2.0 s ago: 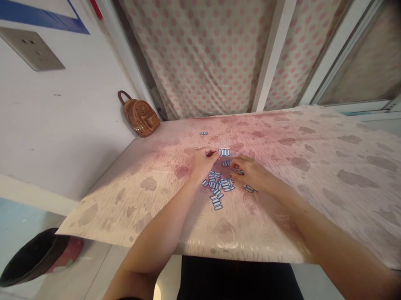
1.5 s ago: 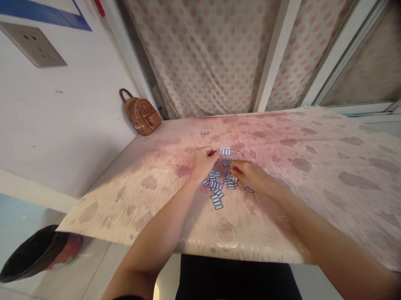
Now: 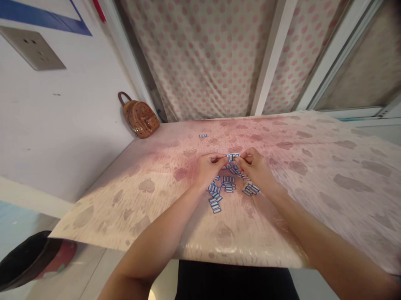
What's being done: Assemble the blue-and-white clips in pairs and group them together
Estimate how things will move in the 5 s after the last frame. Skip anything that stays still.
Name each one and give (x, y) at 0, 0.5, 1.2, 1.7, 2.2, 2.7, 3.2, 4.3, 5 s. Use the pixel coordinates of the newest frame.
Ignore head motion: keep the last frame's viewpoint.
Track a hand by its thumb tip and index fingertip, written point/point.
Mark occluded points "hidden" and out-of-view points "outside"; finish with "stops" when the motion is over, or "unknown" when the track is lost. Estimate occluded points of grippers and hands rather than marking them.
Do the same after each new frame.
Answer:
blue-and-white clip: (232, 157) (224, 152) (225, 155) (231, 160) (232, 161) (232, 158) (224, 153) (233, 155) (234, 155)
blue-and-white clip: (228, 179) (228, 179) (228, 179) (228, 179) (228, 179) (228, 179) (229, 178) (233, 155) (233, 155)
left hand: (229, 158)/(230, 159) (219, 153)/(220, 154) (220, 155)/(222, 157) (230, 159)/(231, 161) (232, 161)/(232, 162) (227, 158)/(229, 160) (220, 153)/(220, 154) (229, 156)/(230, 158) (230, 158)/(233, 157)
right hand: (236, 158)/(241, 160) (228, 177)/(231, 174) (236, 166)/(230, 168) (238, 159)/(240, 163) (237, 159)/(239, 162) (235, 162)/(230, 154) (231, 180)/(226, 175) (237, 155)/(243, 159) (236, 155)/(242, 158)

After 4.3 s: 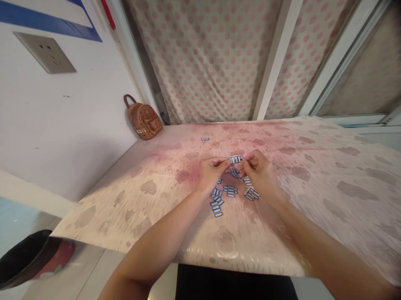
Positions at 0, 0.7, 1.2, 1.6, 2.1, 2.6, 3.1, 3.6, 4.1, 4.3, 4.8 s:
blue-and-white clip: (236, 159) (236, 159) (233, 159) (233, 159) (234, 161) (225, 156) (232, 160) (235, 161) (234, 163) (235, 162) (219, 154)
blue-and-white clip: (231, 190) (231, 190) (231, 190) (231, 190) (231, 190) (230, 188) (234, 160) (235, 161) hidden hidden hidden
left hand: (231, 160)/(233, 161) (233, 161)/(235, 161) (228, 160)/(230, 160) (230, 161)/(231, 161) (230, 161)/(231, 162) (221, 156)/(222, 158) (227, 160)/(229, 162) (232, 162)/(233, 164) (234, 163)/(234, 164) (230, 162)/(232, 163) (216, 156)/(217, 157)
right hand: (240, 159)/(245, 163) (238, 159)/(245, 162) (235, 166)/(235, 151) (236, 165)/(235, 154) (240, 162)/(238, 167) (231, 191)/(234, 189) (240, 163)/(239, 167) (240, 164)/(243, 167) (241, 162)/(242, 162) (242, 162)/(241, 165) (233, 175)/(237, 180)

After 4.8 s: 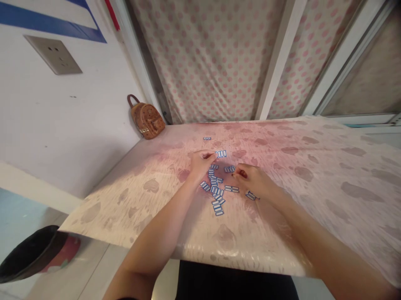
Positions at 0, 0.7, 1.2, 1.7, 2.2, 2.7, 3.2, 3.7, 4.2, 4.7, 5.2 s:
blue-and-white clip: (221, 154) (207, 140) stops
blue-and-white clip: (214, 167) (214, 167) (214, 167) (214, 167) (214, 168) (216, 166) (223, 165) (236, 161) (237, 159) (233, 164) (233, 162)
blue-and-white clip: hidden (212, 173) (212, 173) (212, 173) (212, 173) (211, 173) (211, 172) (211, 172) (218, 160) (230, 164) hidden
left hand: (218, 156)/(218, 157) (207, 142)/(202, 143) (204, 143)/(202, 141) (203, 146)/(202, 145) (211, 169)/(210, 165) (211, 172)/(210, 168) (218, 169)/(217, 167) (211, 174)/(211, 170) (217, 160)/(215, 160) (232, 164)/(225, 164) (232, 162)/(230, 160)
right hand: (235, 175)/(239, 179) (238, 169)/(240, 175) (238, 169)/(239, 177) (247, 161)/(244, 158) (251, 161)/(246, 159) (247, 164)/(242, 161) (236, 167)/(233, 164) (241, 163)/(240, 165) (242, 162)/(243, 166) (237, 166)/(236, 169) (237, 162)/(238, 170)

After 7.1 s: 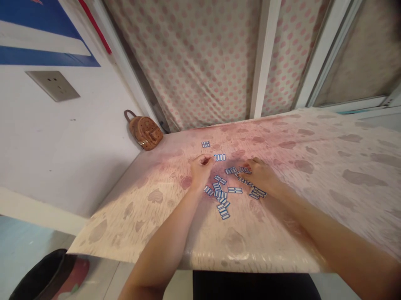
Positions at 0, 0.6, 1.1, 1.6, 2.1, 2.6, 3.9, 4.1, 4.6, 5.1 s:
blue-and-white clip: (219, 157) (223, 161) (223, 162) (226, 160) (236, 162) stops
blue-and-white clip: (246, 170) (243, 158) (243, 156) (247, 156) (239, 162) (235, 161) stops
left hand: (215, 158)/(216, 158) (217, 161)/(219, 161) (217, 162)/(220, 162) (221, 160)/(222, 162) (233, 162)/(233, 163) (230, 161)/(232, 162) (233, 161)/(235, 162) (231, 161)/(234, 161) (231, 161)/(232, 160) (231, 160)/(231, 161)
right hand: (242, 172)/(243, 169) (245, 157)/(243, 160) (245, 158)/(245, 152) (246, 158)/(249, 160) (235, 164)/(238, 167) (239, 161)/(241, 160) (236, 163)/(238, 165) (238, 160)/(240, 163) stops

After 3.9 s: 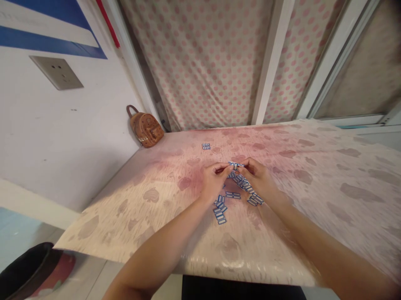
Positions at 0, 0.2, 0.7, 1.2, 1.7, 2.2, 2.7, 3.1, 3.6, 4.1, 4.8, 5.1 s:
blue-and-white clip: (235, 166) (236, 165) (236, 166) (235, 166) (244, 160) (239, 163) (235, 166) stops
left hand: (234, 166)/(235, 167) (232, 165)/(235, 165) (231, 165)/(232, 164) (231, 165)/(231, 165) (226, 162)/(226, 163) (225, 162)/(225, 162) (229, 165)/(228, 164) (229, 165)/(229, 164) (231, 165)/(231, 165) (232, 165)/(231, 165) (225, 163)/(225, 163) (232, 166)/(233, 166)
right hand: (237, 167)/(239, 170) (239, 165)/(241, 168) (240, 167)/(240, 169) (242, 166)/(238, 168) (250, 161)/(248, 164) (246, 163)/(244, 166) (241, 166)/(241, 171) stops

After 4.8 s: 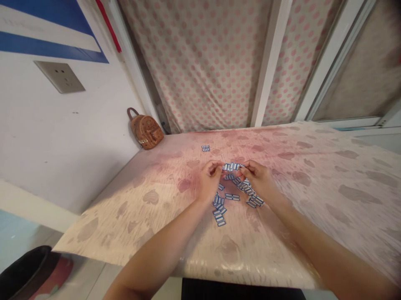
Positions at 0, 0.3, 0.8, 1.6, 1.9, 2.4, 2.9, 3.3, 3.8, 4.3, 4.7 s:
left hand: (224, 165)/(225, 165) (231, 167)/(232, 168) (231, 168)/(231, 169) (231, 168)/(232, 169) (232, 168)/(232, 170) (232, 168)/(233, 170) (228, 168)/(227, 164) (231, 167)/(233, 167) (234, 169)/(235, 169) (234, 169)/(236, 170) (229, 166)/(231, 166)
right hand: (239, 167)/(240, 172) (238, 168)/(238, 173) (237, 169)/(237, 173) (237, 169)/(237, 172) (238, 169)/(238, 172) (239, 169)/(238, 171) (240, 167)/(241, 169) (240, 169)/(240, 172) (239, 169)/(239, 173) (239, 169)/(239, 173) (234, 175)/(229, 163)

